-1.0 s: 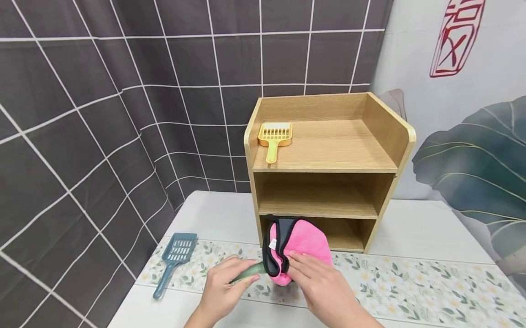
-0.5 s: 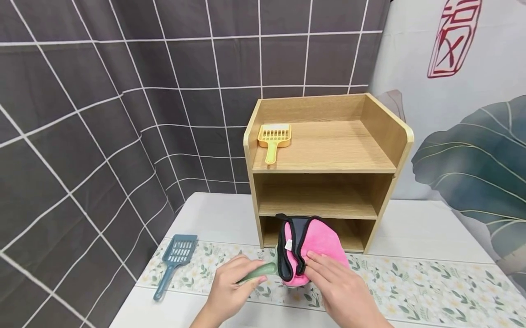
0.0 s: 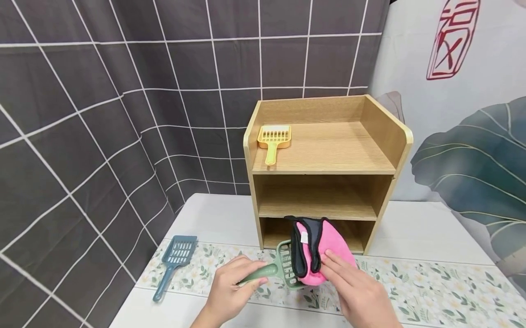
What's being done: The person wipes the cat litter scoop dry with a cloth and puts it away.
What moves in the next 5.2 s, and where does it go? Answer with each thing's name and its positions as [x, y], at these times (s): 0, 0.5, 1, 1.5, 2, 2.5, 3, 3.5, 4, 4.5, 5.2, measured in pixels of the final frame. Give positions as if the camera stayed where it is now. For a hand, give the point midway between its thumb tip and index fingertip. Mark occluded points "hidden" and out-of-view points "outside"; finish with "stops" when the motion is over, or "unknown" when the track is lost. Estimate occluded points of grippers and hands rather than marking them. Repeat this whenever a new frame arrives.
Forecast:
green litter scoop: [284, 267] [283, 267] [297, 270] [283, 271] [291, 269] [292, 259] [290, 250] [299, 255] [300, 258] [301, 261] [303, 263]
pink cloth with dark trim: [321, 249] [348, 267] [331, 237] [321, 250] [328, 252] [348, 264] [363, 264] [356, 243] [340, 247] [350, 242] [368, 271]
left hand: [270, 274] [262, 275] [278, 275] [285, 274] [286, 274] [271, 265] [272, 258] [282, 263] [289, 273] [292, 271] [283, 270]
right hand: [332, 274] [369, 251] [344, 259] [312, 283] [332, 281] [361, 257] [386, 250] [374, 255] [326, 274] [346, 265] [390, 252]

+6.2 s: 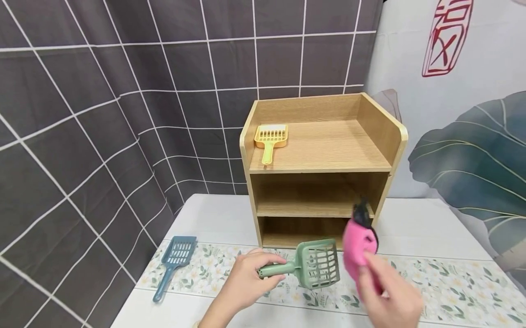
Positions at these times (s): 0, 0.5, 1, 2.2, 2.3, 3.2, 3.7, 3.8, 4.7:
green litter scoop: [302, 266] [284, 272] [300, 267] [303, 258] [284, 267] [305, 261] [305, 257] [305, 253] [291, 237]
pink cloth with dark trim: [360, 246] [323, 249] [325, 244] [329, 245] [330, 245] [338, 242] [351, 255] [353, 262] [357, 262]
left hand: [289, 272] [293, 274] [295, 277] [289, 266] [291, 268] [291, 274] [288, 271] [284, 267] [269, 250]
right hand: [369, 258] [317, 281] [337, 270] unknown

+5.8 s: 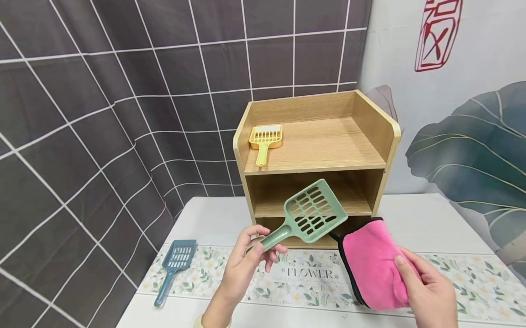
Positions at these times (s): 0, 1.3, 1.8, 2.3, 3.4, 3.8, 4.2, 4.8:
green litter scoop: [299, 221] [294, 169] [295, 161] [296, 159] [297, 155] [298, 151] [298, 147] [299, 143]
pink cloth with dark trim: [374, 264] [377, 269] [373, 271] [371, 270] [361, 270] [346, 269] [334, 268] [319, 268]
left hand: [269, 240] [275, 193] [279, 179] [286, 176] [292, 185] [301, 181] [307, 173] [309, 164]
right hand: [401, 252] [402, 257] [398, 259] [396, 259] [382, 258] [366, 257] [349, 256] [332, 254]

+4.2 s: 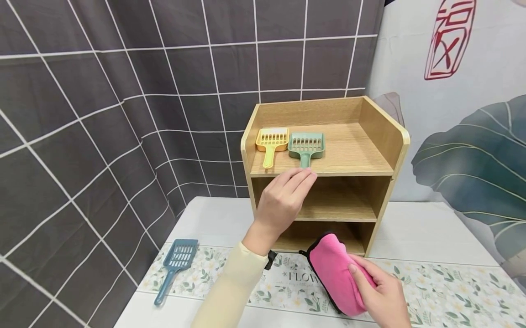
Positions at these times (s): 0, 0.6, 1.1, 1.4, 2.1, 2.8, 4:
pink cloth with dark trim: [338, 274] [323, 273] [313, 271] [305, 270] [285, 266] [271, 263] [247, 258]
left hand: [314, 177] [317, 168] [321, 169] [309, 188] [249, 223] [204, 245] [169, 284]
right hand: [353, 262] [336, 260] [325, 257] [316, 254] [299, 252] [278, 251] [254, 244]

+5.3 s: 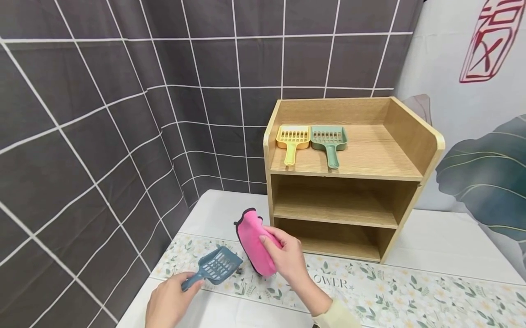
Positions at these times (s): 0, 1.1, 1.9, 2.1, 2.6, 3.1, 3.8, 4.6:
pink cloth with dark trim: [256, 242] [288, 255] [335, 254] [342, 254] [371, 276] [372, 245] [347, 251] [376, 288]
blue litter scoop: [210, 271] [256, 282] [304, 272] [312, 270] [317, 265] [320, 269] [316, 269] [325, 265]
left hand: [201, 280] [263, 277] [298, 276] [301, 275] [297, 268] [300, 269] [307, 272] [299, 267]
right hand: [263, 235] [279, 275] [324, 281] [336, 282] [382, 261] [380, 252] [335, 284] [384, 264]

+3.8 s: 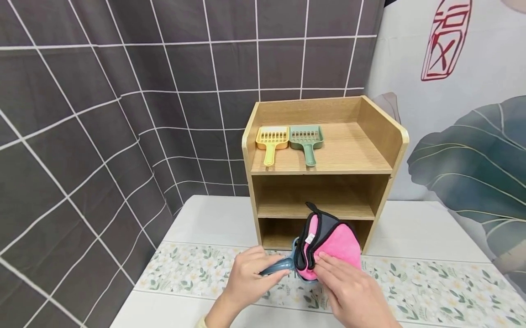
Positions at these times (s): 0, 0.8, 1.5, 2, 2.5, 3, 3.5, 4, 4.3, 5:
pink cloth with dark trim: [328, 245] [358, 278] [366, 254] [341, 248] [351, 241] [349, 276] [361, 259] [326, 253] [322, 251] [346, 254]
blue litter scoop: [292, 263] [299, 258] [293, 252] [299, 256] [305, 261] [293, 250] [297, 264] [277, 270] [280, 273] [307, 262]
left hand: [292, 268] [284, 264] [280, 257] [296, 264] [292, 268] [279, 268] [285, 273] [294, 270] stops
right hand: [319, 277] [364, 255] [392, 244] [328, 272] [349, 260] [365, 251] [384, 243] [325, 274] [320, 279] [357, 254]

